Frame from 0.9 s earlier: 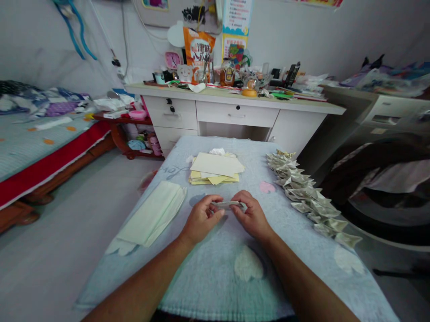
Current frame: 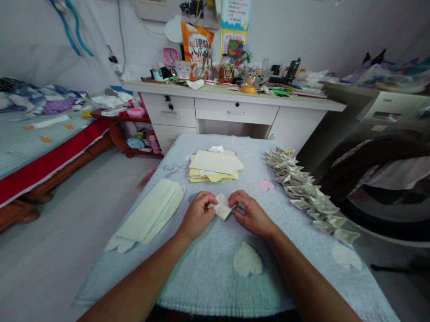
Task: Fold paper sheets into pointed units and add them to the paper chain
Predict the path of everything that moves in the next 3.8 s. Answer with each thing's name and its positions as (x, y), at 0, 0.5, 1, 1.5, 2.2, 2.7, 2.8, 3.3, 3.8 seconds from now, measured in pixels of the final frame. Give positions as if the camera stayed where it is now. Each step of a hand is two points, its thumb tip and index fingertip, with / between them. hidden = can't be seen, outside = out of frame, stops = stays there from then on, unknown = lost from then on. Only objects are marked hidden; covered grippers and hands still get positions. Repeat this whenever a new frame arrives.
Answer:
left hand: (213, 209)/(217, 206) (221, 222)/(222, 212) (219, 221)/(219, 208) (214, 213)/(217, 216) (212, 214)/(213, 218) (212, 214)/(211, 217) (212, 214)/(211, 217) (212, 212)/(211, 216) (212, 210)/(211, 216)
right hand: (237, 213)/(230, 210) (236, 215)/(230, 212) (229, 216)/(226, 213) (231, 215)/(226, 213) (227, 215)/(224, 214) (231, 213)/(230, 213) stops

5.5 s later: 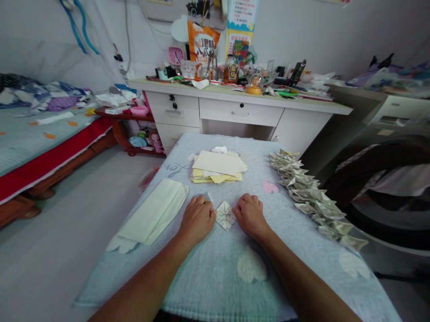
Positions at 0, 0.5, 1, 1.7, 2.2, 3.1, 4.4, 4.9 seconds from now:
left hand: (214, 211)/(212, 217) (216, 212)/(229, 209) (214, 212)/(228, 207) (219, 212)/(227, 207) (218, 216)/(219, 213) (216, 213)/(214, 216) (222, 211)/(229, 209) (221, 212)/(228, 207)
right hand: (234, 208)/(236, 212) (233, 208)/(237, 212) (227, 209)/(233, 202) (235, 209)/(235, 205) (229, 214)/(228, 210) (228, 208)/(231, 211) (233, 208)/(235, 212) (241, 208)/(241, 208)

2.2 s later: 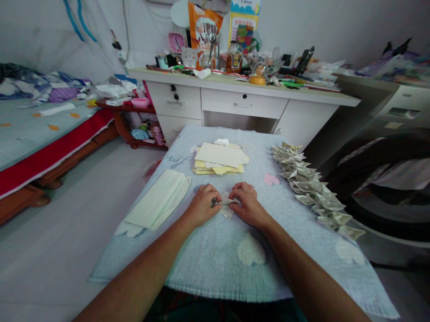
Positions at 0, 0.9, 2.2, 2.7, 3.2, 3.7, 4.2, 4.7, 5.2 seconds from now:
left hand: (220, 206)/(221, 203) (218, 203)/(216, 205) (223, 201)/(230, 199) (223, 202)/(229, 198) (218, 202)/(226, 193) (217, 197)/(227, 192) (220, 202)/(229, 196) (220, 202)/(229, 194) (225, 201)/(227, 193)
right hand: (231, 204)/(229, 200) (230, 198)/(232, 201) (234, 199)/(236, 202) (242, 198)/(243, 199) (229, 201)/(233, 183) (229, 201)/(233, 180) (238, 201)/(241, 178) (246, 196)/(243, 189) (233, 203)/(234, 198)

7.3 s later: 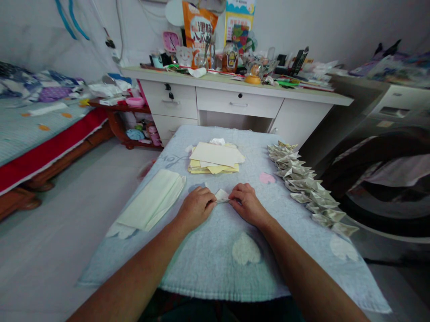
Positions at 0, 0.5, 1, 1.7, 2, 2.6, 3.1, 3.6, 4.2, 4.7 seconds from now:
left hand: (215, 203)/(215, 206) (214, 198)/(212, 202) (213, 198)/(210, 202) (214, 199)/(221, 193) (212, 199)/(223, 195) (215, 198)/(224, 196) (206, 196)/(213, 186) (216, 200)/(222, 196) stops
right hand: (231, 201)/(229, 202) (230, 196)/(232, 199) (229, 197)/(233, 200) (229, 197)/(234, 199) (231, 196)/(235, 199) (220, 199)/(226, 198) (220, 199)/(226, 197) (223, 199)/(231, 192) (237, 198)/(240, 188) (227, 202)/(227, 195)

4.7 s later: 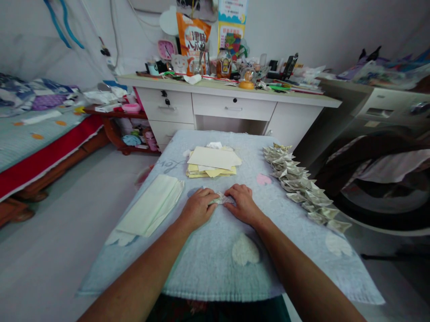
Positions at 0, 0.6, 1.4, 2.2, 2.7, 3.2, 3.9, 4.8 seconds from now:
left hand: (216, 204)/(222, 198) (217, 200)/(221, 194) (223, 204)/(221, 196) (223, 205)/(221, 195) (223, 203)/(222, 193) (218, 197)/(219, 189) (222, 203)/(217, 190) (225, 205)/(220, 207)

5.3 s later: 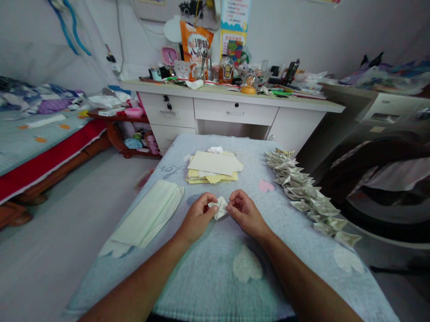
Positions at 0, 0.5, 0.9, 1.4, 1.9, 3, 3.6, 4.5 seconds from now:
left hand: (220, 208)/(218, 204) (217, 215)/(225, 210) (215, 219)/(224, 213) (218, 218)/(221, 219) (217, 216)/(219, 216) (215, 210)/(215, 214) (216, 210)/(214, 213) (209, 205)/(212, 206)
right hand: (226, 207)/(230, 203) (231, 211)/(227, 212) (231, 219)/(224, 214) (228, 218)/(225, 218) (227, 214)/(225, 217) (227, 209)/(229, 212) stops

